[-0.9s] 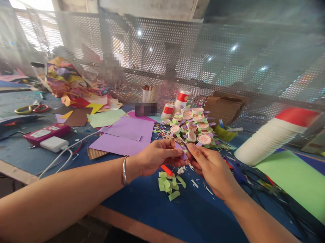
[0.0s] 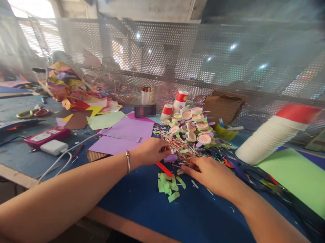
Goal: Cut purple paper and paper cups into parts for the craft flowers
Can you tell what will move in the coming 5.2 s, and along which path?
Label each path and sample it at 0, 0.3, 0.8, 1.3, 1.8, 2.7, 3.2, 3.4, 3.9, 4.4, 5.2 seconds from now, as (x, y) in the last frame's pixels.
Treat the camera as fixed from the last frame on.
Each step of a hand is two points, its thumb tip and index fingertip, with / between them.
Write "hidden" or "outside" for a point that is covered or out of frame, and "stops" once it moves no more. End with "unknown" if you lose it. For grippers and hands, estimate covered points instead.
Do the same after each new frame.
red pen-shaped tool: (164, 169) (164, 169) (161, 165) (171, 145) (159, 149) stops
left hand: (170, 152)/(170, 156) (162, 147)/(166, 148) (154, 159)/(160, 158) (161, 144)/(162, 144) (158, 146)/(154, 148) (149, 147)/(153, 145) (148, 148)/(152, 146) (148, 148)/(153, 146) (148, 148)/(152, 146) (146, 148)/(151, 147) (152, 150)/(156, 149)

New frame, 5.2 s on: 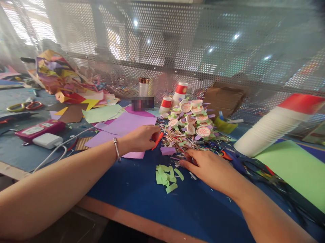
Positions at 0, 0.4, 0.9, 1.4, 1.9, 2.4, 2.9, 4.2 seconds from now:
red pen-shaped tool: (157, 140) (158, 140) (158, 140) (156, 140) (158, 140) (157, 139) (156, 139) (168, 137)
left hand: (150, 143)/(154, 142) (153, 144)/(157, 142) (159, 142)/(158, 143) (157, 148)/(158, 143) (155, 148)/(158, 144) (157, 146)/(159, 140) (159, 147)/(159, 139) (163, 142)/(164, 135)

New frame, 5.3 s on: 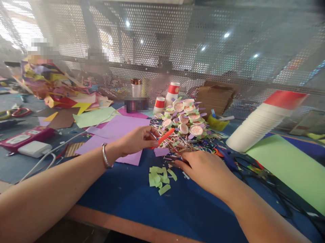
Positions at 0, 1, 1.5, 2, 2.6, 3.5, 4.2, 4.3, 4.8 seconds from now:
red pen-shaped tool: (165, 137) (174, 149) (151, 155) stops
red and white paper cup with gold emblem: (173, 90) (173, 90) (173, 90) (173, 90) (175, 83) (175, 84) (178, 68) (177, 64) (180, 78)
left hand: (159, 143)/(159, 138) (162, 147)/(165, 145) (158, 121)/(163, 119) (175, 87)/(172, 85) (180, 79)/(174, 76) (180, 84)/(175, 78) (182, 74)/(176, 62) (182, 70)/(174, 58) (186, 84)/(178, 75)
right hand: (178, 160)/(185, 165) (171, 150)/(167, 148) (172, 151)/(171, 158) (177, 149)/(177, 158) (177, 152)/(176, 159) (176, 153)/(176, 160) (175, 153)/(176, 161) (175, 153)/(176, 160) (180, 143)/(179, 152)

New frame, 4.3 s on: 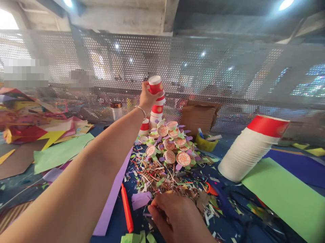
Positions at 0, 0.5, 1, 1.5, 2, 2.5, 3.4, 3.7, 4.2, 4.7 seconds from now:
red and white paper cup with gold emblem: (156, 88) (155, 109) (131, 156) (107, 161) (133, 186) (148, 191) (165, 194) (163, 195) (158, 197) (145, 177)
short red and white paper cup: hidden hidden (132, 194) (117, 211) (117, 211) (117, 211) (112, 165) (106, 172) (95, 178) (95, 178)
small metal snips: hidden hidden hidden hidden (177, 221) (181, 180) (189, 180) (184, 181) (177, 185) (178, 189)
left hand: (162, 94)/(152, 84) (161, 118)/(152, 107) (135, 172)/(125, 153) (102, 170)/(104, 159) (112, 206)/(117, 179) (134, 242)/(129, 187) (119, 170)/(114, 152) (112, 164)/(106, 147) (137, 194)/(146, 210) (128, 194)/(131, 193)
right hand: (155, 207)/(158, 218) (160, 193)/(161, 206) (158, 219)/(161, 226) (169, 237)/(169, 234) (176, 225)/(179, 237) (181, 187)/(179, 195) (174, 196)/(188, 195) (173, 191)/(184, 193) (168, 197)/(177, 197) (171, 204)/(176, 188)

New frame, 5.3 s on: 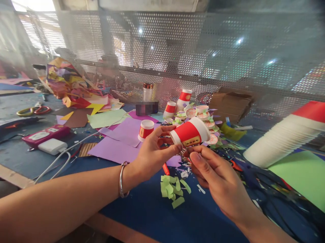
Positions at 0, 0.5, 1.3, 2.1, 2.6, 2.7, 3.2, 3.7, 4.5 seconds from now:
left hand: (185, 146)/(176, 131) (183, 144)/(169, 132) (178, 146)/(170, 131) (173, 145)/(172, 131) (181, 153)/(178, 132) (185, 155)/(180, 132) (189, 149)/(178, 141) (189, 151)/(176, 142) (189, 154)/(182, 139)
right hand: (191, 153)/(188, 159) (191, 153)/(190, 162) (192, 153)/(192, 168) (193, 153)/(191, 166) (195, 149)/(199, 169) (196, 148)/(200, 170) (197, 148)/(195, 166) (194, 150)/(195, 165) (195, 153)/(199, 171)

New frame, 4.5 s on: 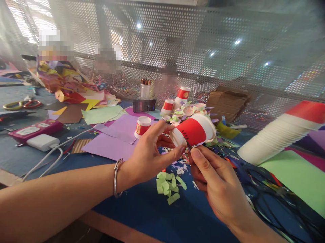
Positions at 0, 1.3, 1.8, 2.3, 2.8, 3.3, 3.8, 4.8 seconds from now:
left hand: (186, 150)/(179, 135) (184, 138)/(178, 125) (184, 137)/(178, 126) (189, 148)/(180, 133) (190, 149)/(180, 136) (189, 150)/(178, 138) (190, 151)/(180, 134) (184, 138)/(175, 132)

